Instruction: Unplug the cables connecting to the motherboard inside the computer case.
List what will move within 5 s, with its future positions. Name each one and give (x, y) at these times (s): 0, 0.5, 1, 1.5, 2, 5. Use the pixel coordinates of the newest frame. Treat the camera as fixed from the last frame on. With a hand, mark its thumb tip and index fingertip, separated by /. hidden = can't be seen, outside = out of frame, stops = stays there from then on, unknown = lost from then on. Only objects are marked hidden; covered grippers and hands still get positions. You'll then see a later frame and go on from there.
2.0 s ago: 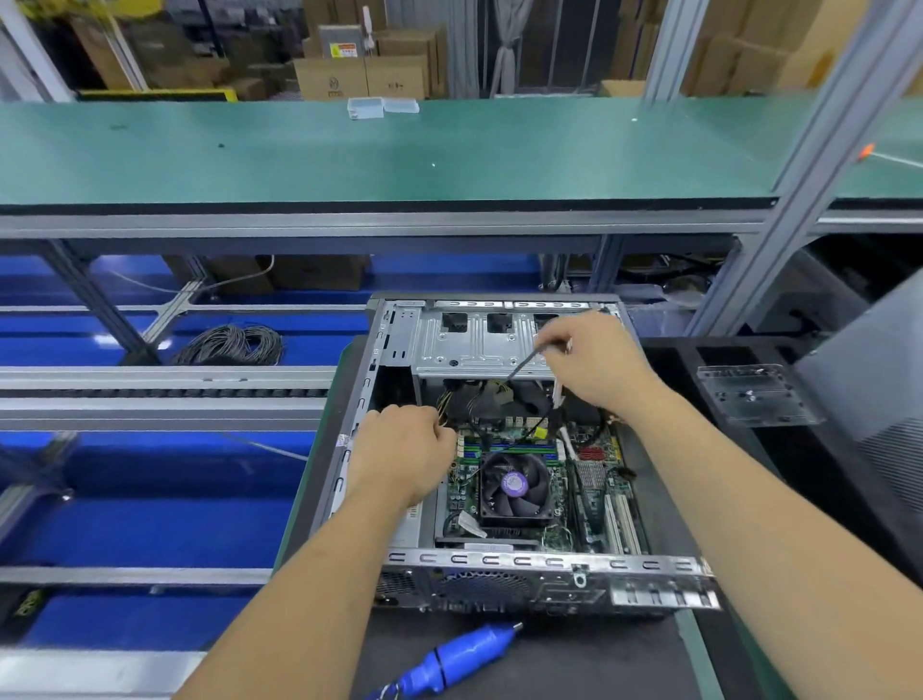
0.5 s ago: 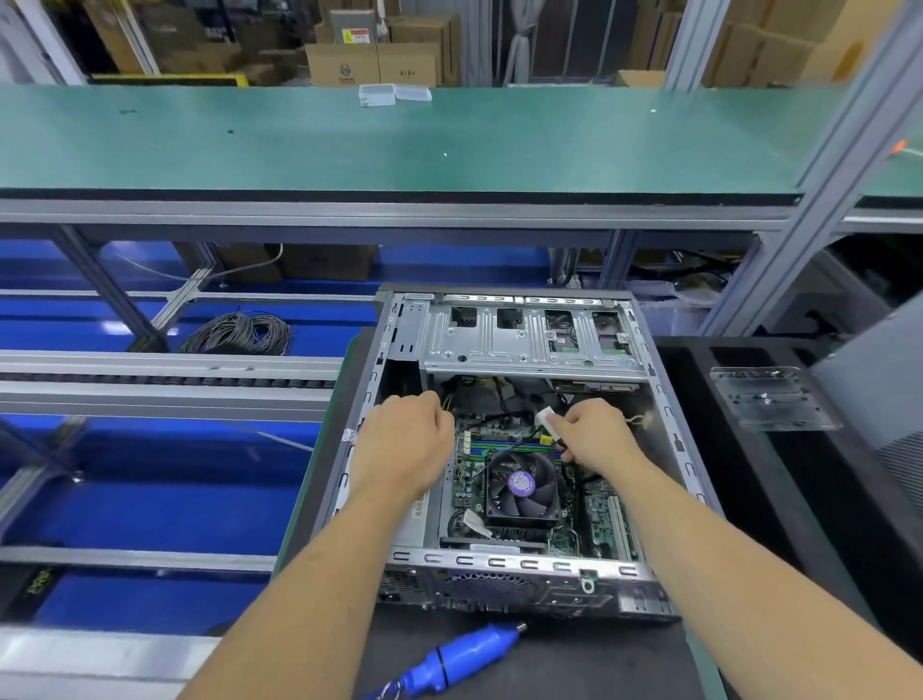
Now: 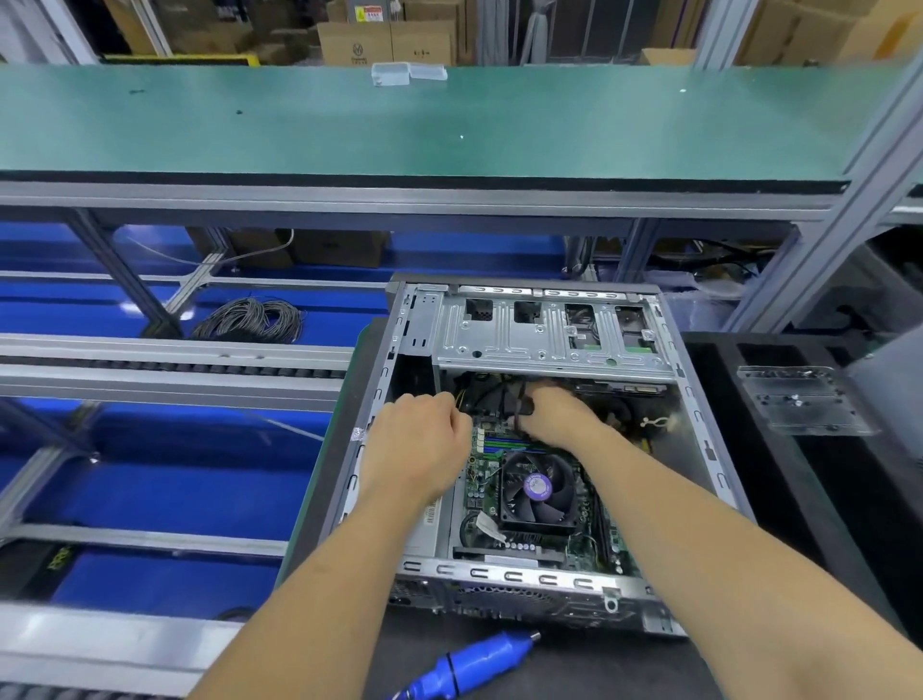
left hand: (451, 406)/(442, 439) (452, 406)/(444, 438) (454, 404)/(444, 437) (455, 407)/(443, 439) (456, 404)/(445, 440) (489, 412)/(474, 428)
right hand: (520, 422)/(529, 423) (500, 396)/(508, 413) (484, 467)/(485, 474) (475, 468)/(468, 448) (490, 413)/(520, 443) unknown

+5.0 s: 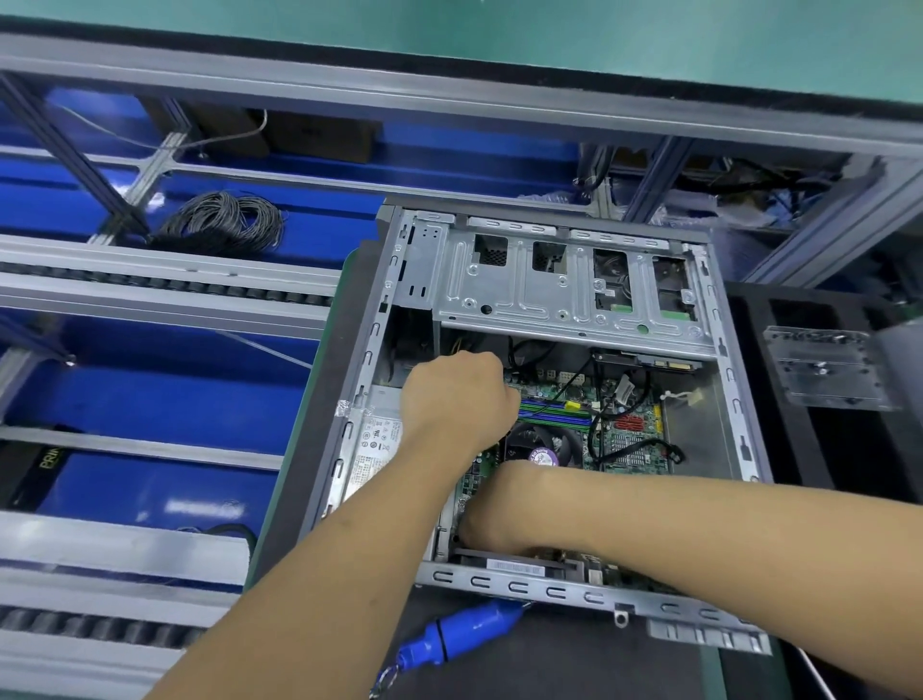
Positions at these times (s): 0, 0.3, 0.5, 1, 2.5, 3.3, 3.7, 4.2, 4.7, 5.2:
black cable with orange connector: hidden hidden hidden (619, 555) (619, 555) (619, 555) (607, 548) (617, 514) (587, 530) (587, 530)
thin fan wire with white plug: hidden hidden hidden (580, 519) (580, 509) (571, 488) stops

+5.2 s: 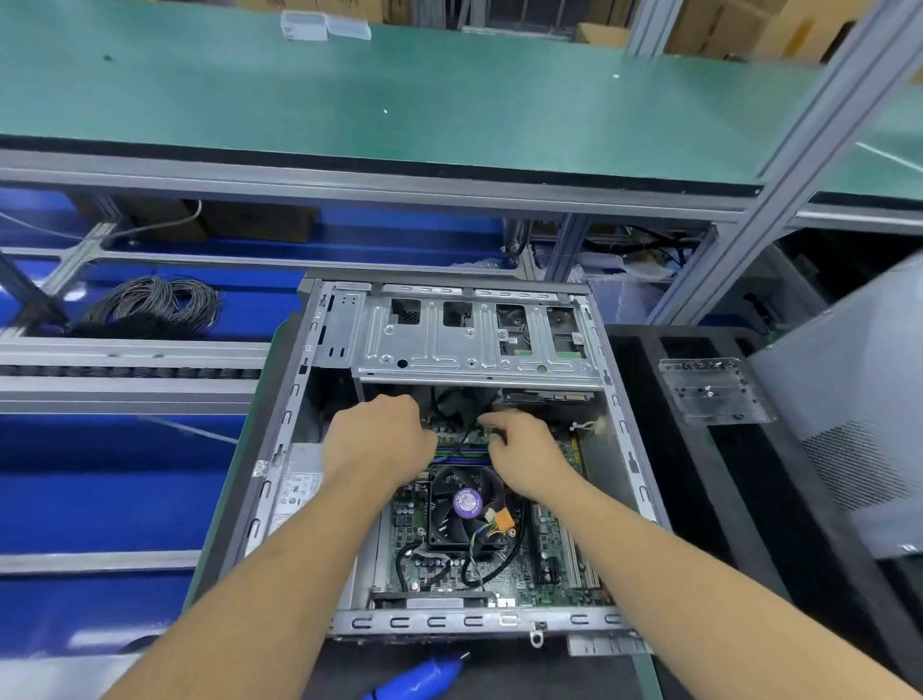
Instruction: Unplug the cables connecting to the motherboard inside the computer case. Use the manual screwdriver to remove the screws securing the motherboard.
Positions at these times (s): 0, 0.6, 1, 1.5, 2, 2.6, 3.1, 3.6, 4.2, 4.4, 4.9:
long screwdriver with orange and black handle: hidden hidden hidden hidden hidden (676, 537) (772, 496) hidden (335, 106) (289, 133) (291, 359)
black cable with yellow connector: (491, 441) (484, 437) (476, 425) stops
left hand: (413, 426)/(399, 437) (414, 417)/(400, 432) (396, 390)/(394, 418) (371, 415)/(359, 441) (366, 414)/(360, 427) (697, 487)/(683, 490) (620, 450)/(609, 434) (438, 467)/(410, 497) (380, 454)/(357, 489) stops
right hand: (498, 440)/(481, 422) (493, 449)/(499, 446) (512, 492)/(488, 458) (430, 434)/(440, 433) (521, 381)/(528, 413) (646, 533)/(648, 526) (693, 423)/(698, 417) (547, 173)/(541, 12) (429, 61)/outside (410, 83)/outside (385, 259)/(378, 138)

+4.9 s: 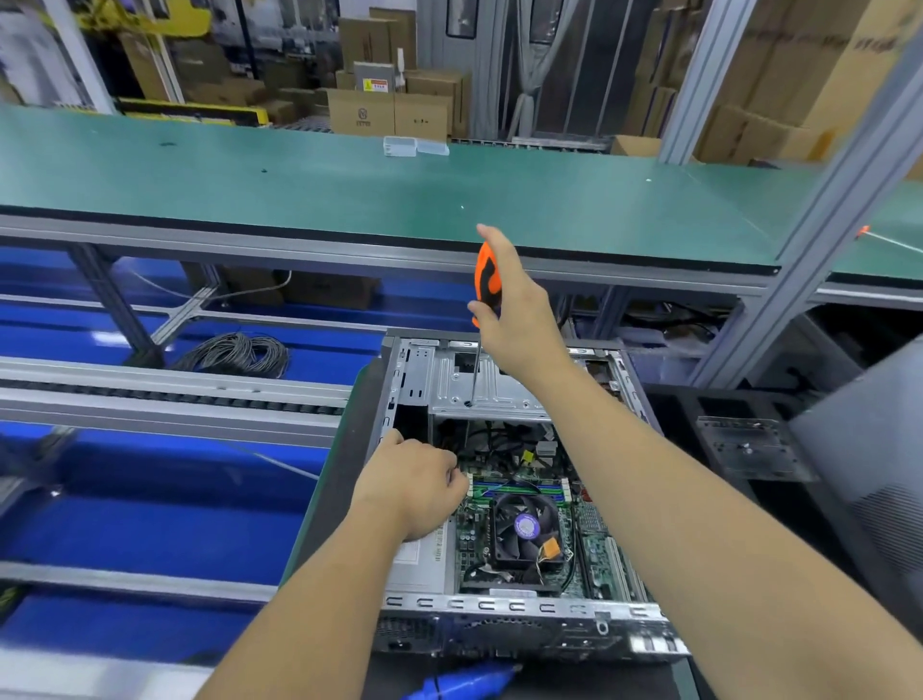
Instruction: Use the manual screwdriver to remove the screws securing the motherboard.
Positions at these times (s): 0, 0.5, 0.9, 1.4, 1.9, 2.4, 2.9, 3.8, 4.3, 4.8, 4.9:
left hand: (455, 465)/(431, 489) (453, 465)/(430, 490) (453, 464)/(429, 488) (456, 462)/(429, 479) (426, 432)/(411, 416) (435, 432)/(414, 407) (436, 427)/(413, 398) stops
right hand: (475, 309)/(480, 230) (473, 319)/(477, 246) (472, 319)/(475, 249) (460, 259)/(498, 272) (461, 277)/(497, 285) (447, 296)/(487, 289) (448, 287)/(487, 287) (461, 284)/(490, 294) (452, 301)/(482, 288) (452, 289)/(488, 291) (457, 299)/(466, 294)

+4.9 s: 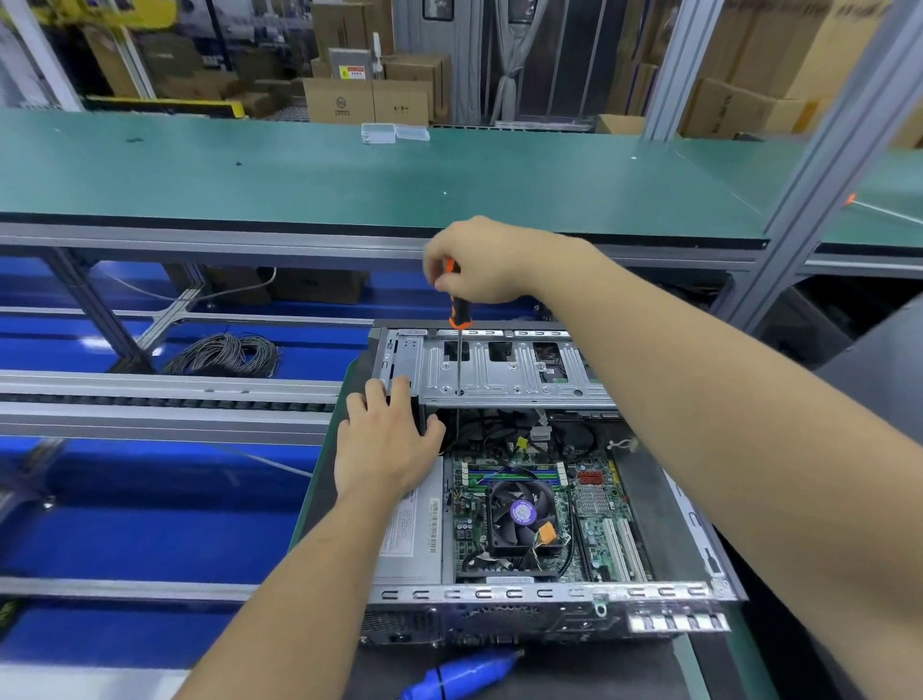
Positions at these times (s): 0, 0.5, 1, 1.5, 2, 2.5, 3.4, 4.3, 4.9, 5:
long screwdriver with orange and black handle: (459, 326) (465, 324) (463, 326) (457, 324) (467, 311) (475, 274) (479, 261) (482, 218) (473, 357) (472, 362)
left hand: (429, 416)/(401, 388) (428, 413)/(400, 386) (422, 387)/(447, 385) (369, 412)/(374, 391) (368, 418)/(373, 391) (510, 439)/(520, 436) (460, 437)/(469, 426) (395, 400)/(413, 390) (419, 448)/(421, 463) (417, 451)/(419, 465)
right hand: (440, 286)/(449, 280) (443, 290)/(447, 273) (448, 284)/(440, 270) (448, 283)/(440, 268) (457, 276)/(458, 242) (461, 233)/(466, 187) (463, 208)/(468, 158) (458, 127)/(477, 46) (455, 306)/(465, 263) (454, 313)/(465, 271)

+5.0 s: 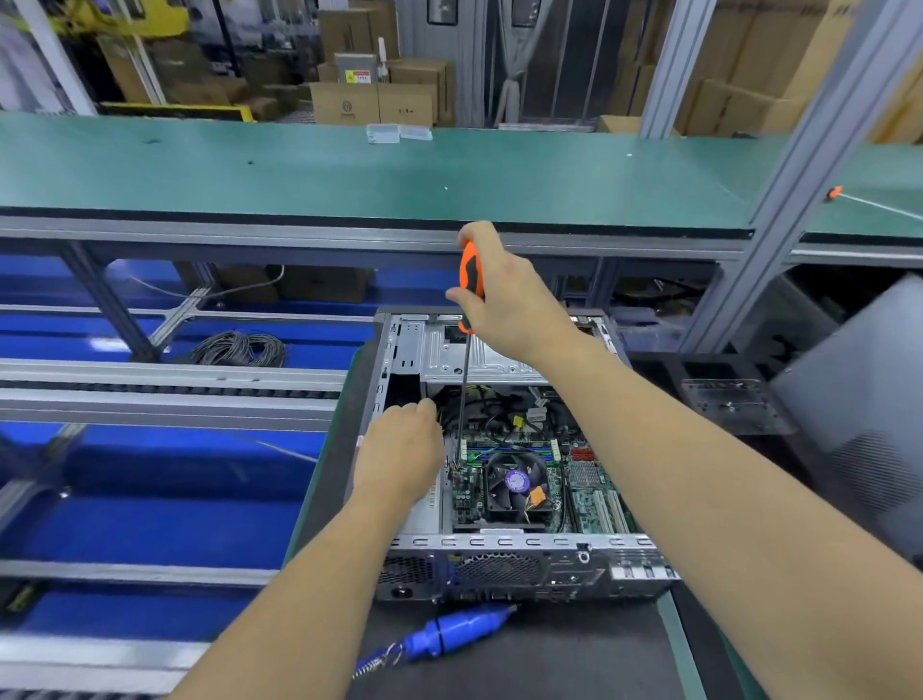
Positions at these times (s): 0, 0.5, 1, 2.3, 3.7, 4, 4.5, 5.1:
long screwdriver with orange and black handle: (467, 333) (477, 336) (459, 366) (461, 340) (483, 351) (473, 350) (468, 352) (456, 349)
left hand: (418, 423)/(420, 435) (423, 422)/(422, 435) (426, 421)/(421, 439) (426, 421)/(421, 438) (468, 401)/(470, 408) (462, 399)/(458, 420) (463, 400)/(458, 423) (462, 398)/(448, 424)
right hand: (451, 289)/(461, 251) (462, 291)/(470, 255) (428, 322)/(425, 283) (445, 303)/(448, 267) (464, 278)/(491, 289) (439, 261)/(472, 280) (451, 287)/(470, 295) (450, 305)/(433, 292)

